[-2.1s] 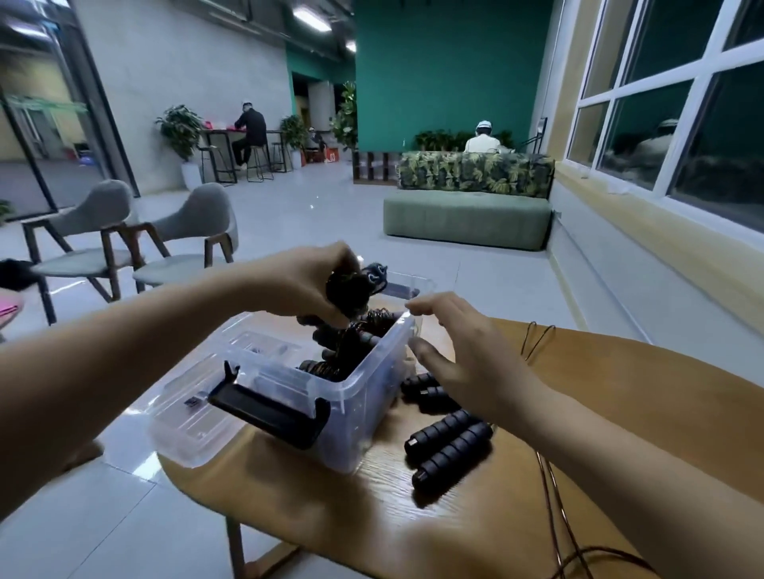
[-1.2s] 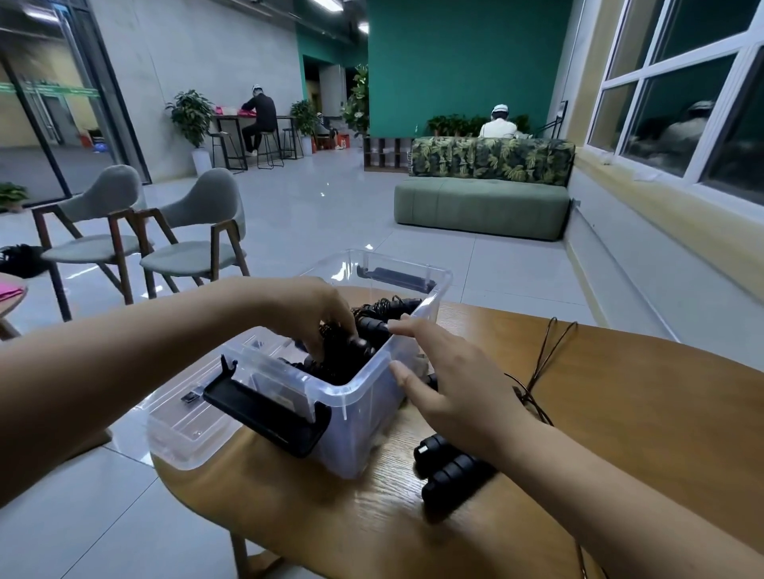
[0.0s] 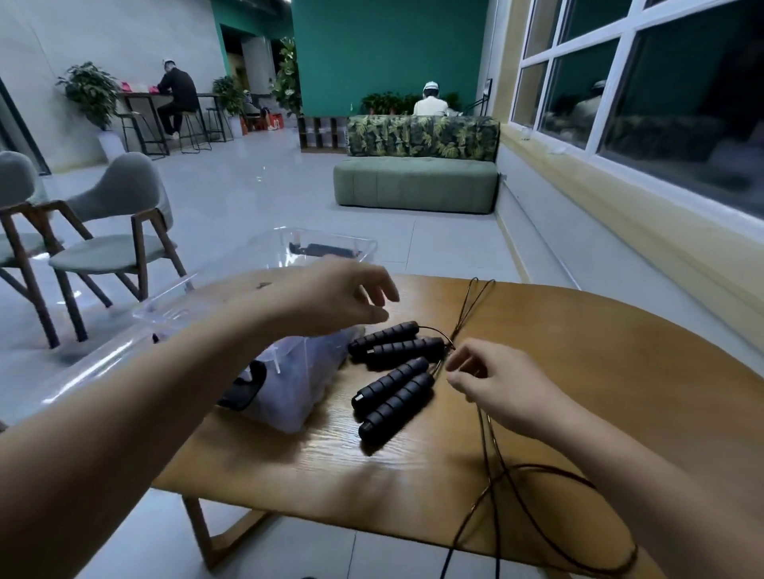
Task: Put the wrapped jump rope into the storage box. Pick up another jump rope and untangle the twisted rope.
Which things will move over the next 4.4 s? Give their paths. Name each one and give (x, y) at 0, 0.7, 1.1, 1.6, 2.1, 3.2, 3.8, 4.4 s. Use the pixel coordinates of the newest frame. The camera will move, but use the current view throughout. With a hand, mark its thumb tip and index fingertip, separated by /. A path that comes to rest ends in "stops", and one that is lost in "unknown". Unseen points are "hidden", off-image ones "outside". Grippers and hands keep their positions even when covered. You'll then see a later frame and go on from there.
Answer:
black jump rope with foam handles: (399, 345) (399, 345) (417, 345) (417, 329) (517, 370) (633, 387) (692, 385) (625, 390)
left hand: (384, 316)/(394, 301) (433, 389)/(409, 384) (398, 347)/(401, 336) (399, 330)/(400, 318) (514, 357)/(505, 359) (530, 382)/(537, 406) (551, 421)/(545, 451) (560, 427)/(548, 443)
right hand: (450, 373)/(449, 373) (482, 453)/(499, 445) (481, 440)/(488, 438) (495, 430)/(499, 432) (534, 376)/(505, 411) (611, 397)/(608, 387) (645, 353)/(653, 361) (581, 377)/(591, 380)

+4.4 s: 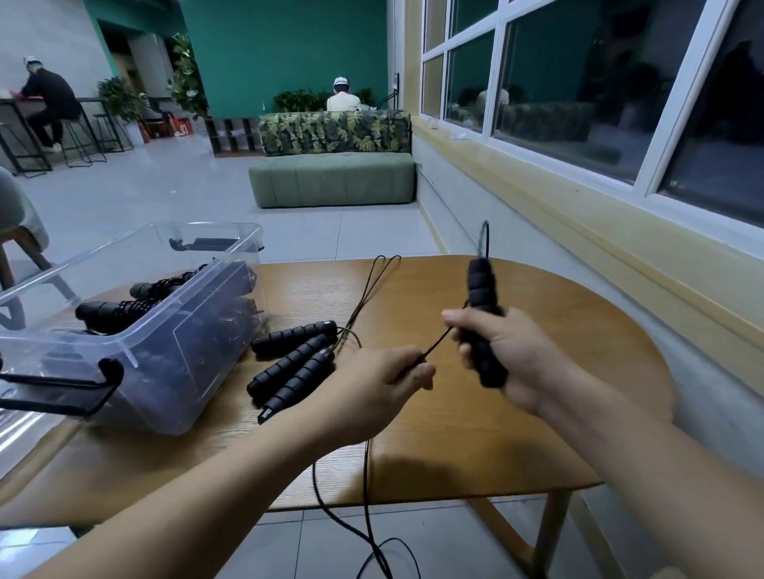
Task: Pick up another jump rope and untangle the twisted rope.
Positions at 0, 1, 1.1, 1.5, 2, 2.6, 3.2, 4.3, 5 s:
black jump rope with foam handles: (482, 324) (521, 310) (504, 316) (458, 347) (490, 326) (475, 346) (539, 306) (512, 321) (528, 310)
left hand: (430, 367)/(424, 385) (415, 354)/(417, 376) (416, 353)/(416, 376) (414, 356)/(416, 375) (434, 370)/(427, 388) (421, 356)/(414, 378) (425, 363)/(418, 385) stops
right hand: (443, 318)/(453, 320) (484, 290)/(493, 294) (465, 301)/(463, 305) (415, 345)/(422, 355) (451, 324)/(459, 323) (435, 339)/(432, 348) (501, 290)/(514, 293) (472, 304)/(479, 311) (488, 294)/(494, 297)

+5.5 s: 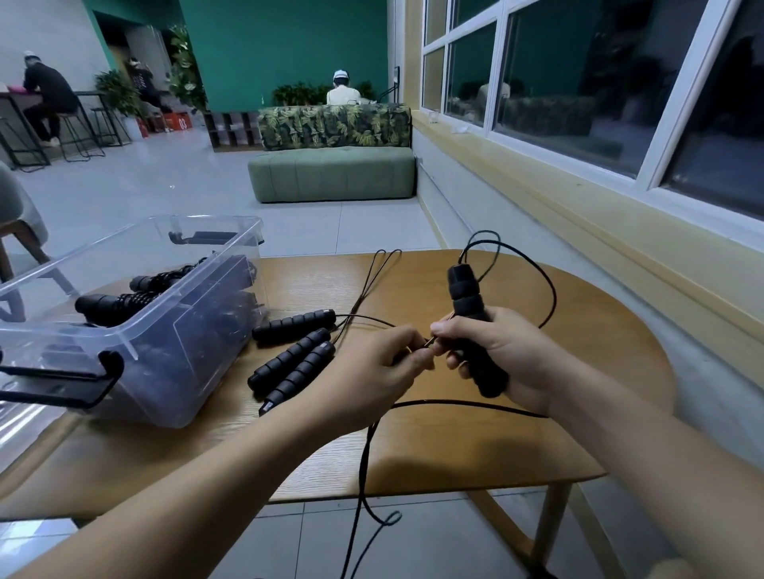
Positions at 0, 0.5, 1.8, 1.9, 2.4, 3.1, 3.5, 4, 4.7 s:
black jump rope with foam handles: (474, 331) (540, 297) (491, 320) (472, 333) (516, 298) (488, 319) (537, 295) (491, 314) (479, 326)
right hand: (434, 328)/(434, 331) (501, 280)/(511, 281) (450, 313)/(448, 313) (433, 332)/(435, 334) (474, 286)/(483, 283) (448, 314)/(451, 317) (496, 272)/(506, 278) (452, 308)/(458, 309) (440, 320)/(441, 321)

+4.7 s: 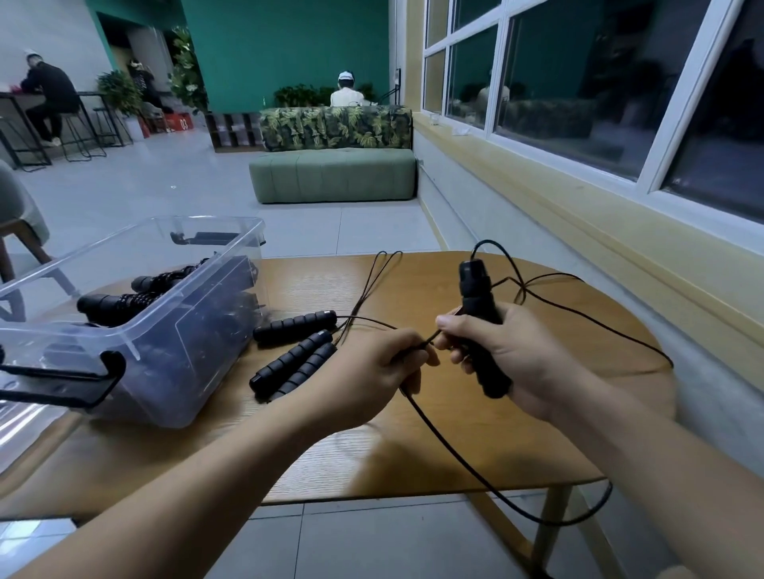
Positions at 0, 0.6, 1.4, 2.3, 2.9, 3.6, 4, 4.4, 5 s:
black jump rope with foam handles: (481, 328) (509, 309) (528, 291) (482, 321) (477, 331) (507, 314) (491, 318) (491, 324) (509, 306)
left hand: (418, 353)/(432, 363) (421, 359)/(433, 369) (412, 408)/(443, 406) (443, 353)/(447, 375) (428, 347)/(434, 367) (427, 344)/(436, 366) (437, 363)/(438, 377) (429, 353)/(430, 369) (422, 347)/(421, 354)
right hand: (442, 322)/(442, 323) (472, 288)/(467, 299) (490, 267)/(495, 276) (440, 316)/(448, 323) (436, 324)/(436, 329) (466, 304)/(465, 306) (448, 311)/(457, 315) (450, 313)/(452, 317) (464, 290)/(476, 296)

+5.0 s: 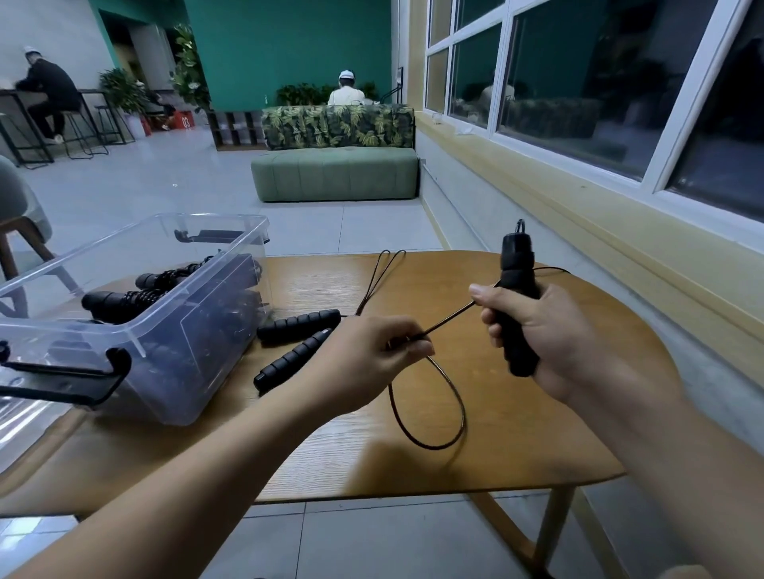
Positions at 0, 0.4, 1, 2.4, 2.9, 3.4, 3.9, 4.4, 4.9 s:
black jump rope with foam handles: (517, 306) (527, 298) (537, 294) (522, 301) (483, 333) (526, 303) (486, 323) (558, 287) (477, 334)
left hand: (428, 346)/(427, 353) (424, 368)/(422, 366) (440, 346)/(448, 371) (427, 339)/(437, 363) (431, 342)/(436, 367) (426, 336)/(433, 355) (422, 335)/(426, 353) (399, 318)/(403, 331) (425, 331)/(418, 346)
right hand: (471, 289)/(483, 295) (483, 279)/(495, 287) (493, 267)/(504, 280) (481, 283)/(490, 288) (444, 322)/(441, 325) (485, 285)/(495, 286) (447, 315)/(447, 318) (520, 265)/(521, 266) (437, 320)/(437, 323)

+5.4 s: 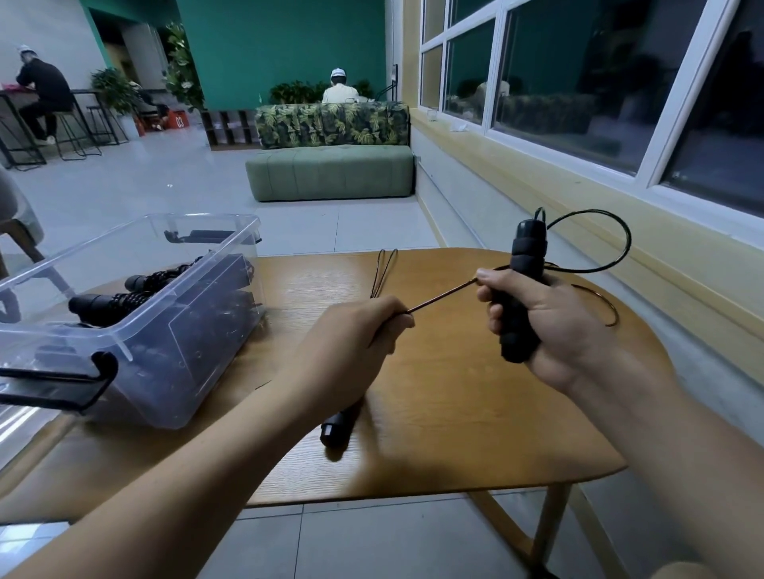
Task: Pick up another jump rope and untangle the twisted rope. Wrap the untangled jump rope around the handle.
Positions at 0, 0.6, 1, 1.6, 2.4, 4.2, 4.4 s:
black jump rope with foam handles: (522, 293) (546, 283) (503, 316) (430, 350) (433, 341) (467, 301) (488, 299)
left hand: (404, 319)/(407, 326) (369, 339)/(374, 307) (386, 321)/(371, 314) (401, 300)/(403, 305) (402, 299)/(402, 296) (465, 359)/(463, 369) (490, 370)/(485, 380)
right hand: (478, 276)/(484, 280) (507, 261)/(515, 264) (467, 291)/(467, 310) (437, 308)/(426, 330) (436, 301)/(422, 301) (459, 359)/(448, 287) (473, 348)/(468, 281)

